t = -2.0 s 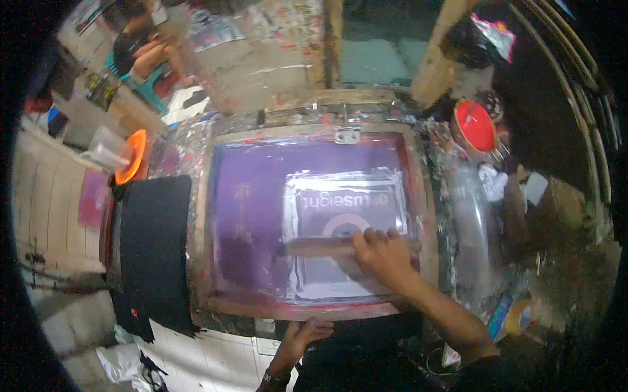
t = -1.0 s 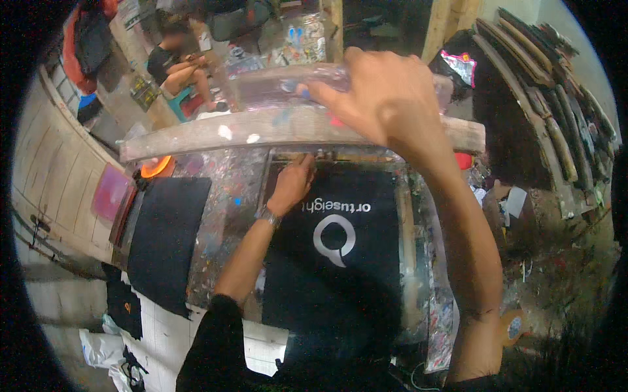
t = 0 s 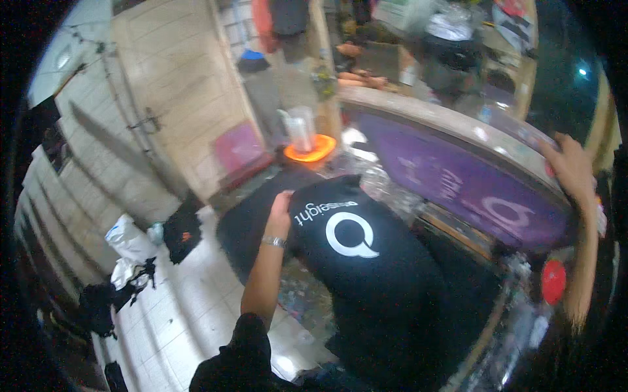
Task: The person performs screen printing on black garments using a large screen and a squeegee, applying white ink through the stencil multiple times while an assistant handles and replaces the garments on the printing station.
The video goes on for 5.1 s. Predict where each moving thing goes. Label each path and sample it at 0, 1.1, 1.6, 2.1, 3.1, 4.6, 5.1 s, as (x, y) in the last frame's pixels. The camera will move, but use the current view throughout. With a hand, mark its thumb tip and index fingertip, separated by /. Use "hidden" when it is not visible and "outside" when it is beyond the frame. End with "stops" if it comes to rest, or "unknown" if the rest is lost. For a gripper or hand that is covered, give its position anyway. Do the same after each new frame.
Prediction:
wooden printing screen with purple mesh: (456, 176) (474, 182) (412, 271) (410, 284) (410, 284) (477, 186) (466, 164)
wooden squeegee: (520, 132) (536, 142) (435, 334) (440, 314) (459, 274) (525, 132) (519, 117)
black fabric panel: (363, 265) (278, 226) (278, 226) (278, 226) hidden hidden hidden
black fabric panel: (466, 289) (466, 289) hidden hidden hidden (423, 318) (351, 252)
left hand: (290, 200)/(293, 193) (449, 333)/(461, 305) (388, 336)/(391, 330) (375, 350)/(378, 350) (364, 352)/(364, 359) (438, 240)/(444, 230) (282, 199)/(286, 196)
right hand: (543, 139)/(561, 140) (529, 137)/(545, 147) (433, 336)/(448, 336) (445, 318)/(448, 307) (451, 274)/(461, 265) (526, 135)/(542, 147) (532, 117)/(548, 133)

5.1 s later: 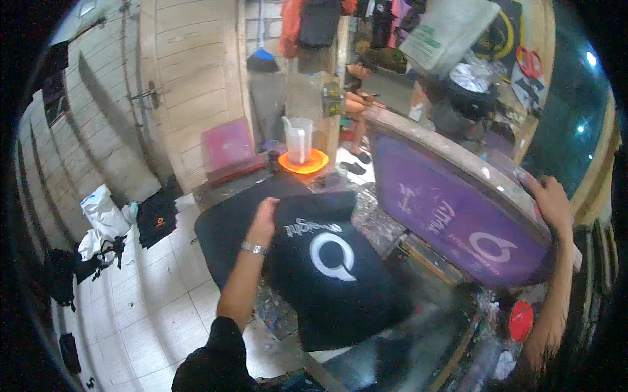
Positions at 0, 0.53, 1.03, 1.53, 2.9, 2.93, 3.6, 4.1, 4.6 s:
wooden printing screen with purple mesh: (459, 208) (462, 213) (454, 205) (451, 209) (496, 220) (498, 220) (495, 229) (487, 221) (482, 223)
wooden squeegee: (515, 174) (514, 168) (513, 162) (515, 167) (560, 177) (562, 178) (559, 188) hidden hidden
black fabric panel: (334, 269) (267, 240) (285, 249) (285, 249) (285, 249) (285, 249) (285, 249) (285, 249) hidden
left hand: (275, 205)/(279, 203) (215, 242)/(209, 234) (459, 226)/(474, 186) (397, 281)/(387, 261) (484, 268)/(477, 242) (486, 272)/(480, 245) (481, 308)/(481, 287) (341, 335)/(345, 328) (288, 266)/(282, 252)
right hand: (527, 176)/(538, 192) (538, 175)/(545, 179) (503, 155)/(520, 168) (506, 162)/(517, 170) (553, 166)/(561, 169) (554, 169)/(562, 172) (552, 180)/(561, 190) (560, 175)/(567, 186) unknown

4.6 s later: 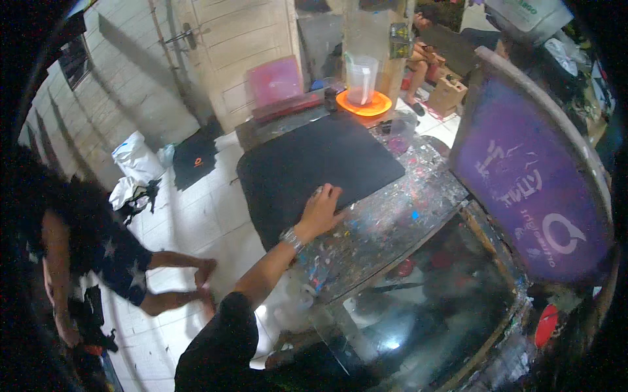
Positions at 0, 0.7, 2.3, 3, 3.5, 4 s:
wooden printing screen with purple mesh: (527, 188) (521, 190) (531, 195) (533, 197) (534, 199) (544, 195)
black fabric panel: (314, 174) (318, 159) (429, 304) (416, 309) (423, 305) (423, 305)
left hand: (340, 210)/(334, 195) (331, 167)/(327, 159) (411, 319)/(419, 305) (405, 310)/(404, 310) (426, 280)/(431, 255) (459, 321)/(475, 300)

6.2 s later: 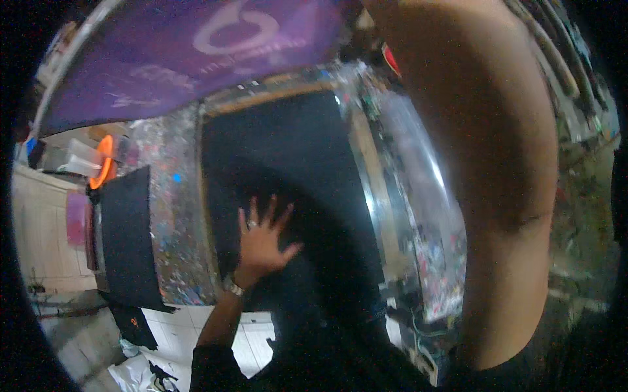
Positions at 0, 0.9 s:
wooden printing screen with purple mesh: (191, 57) (174, 126)
right hand: outside (172, 68)/(235, 26)

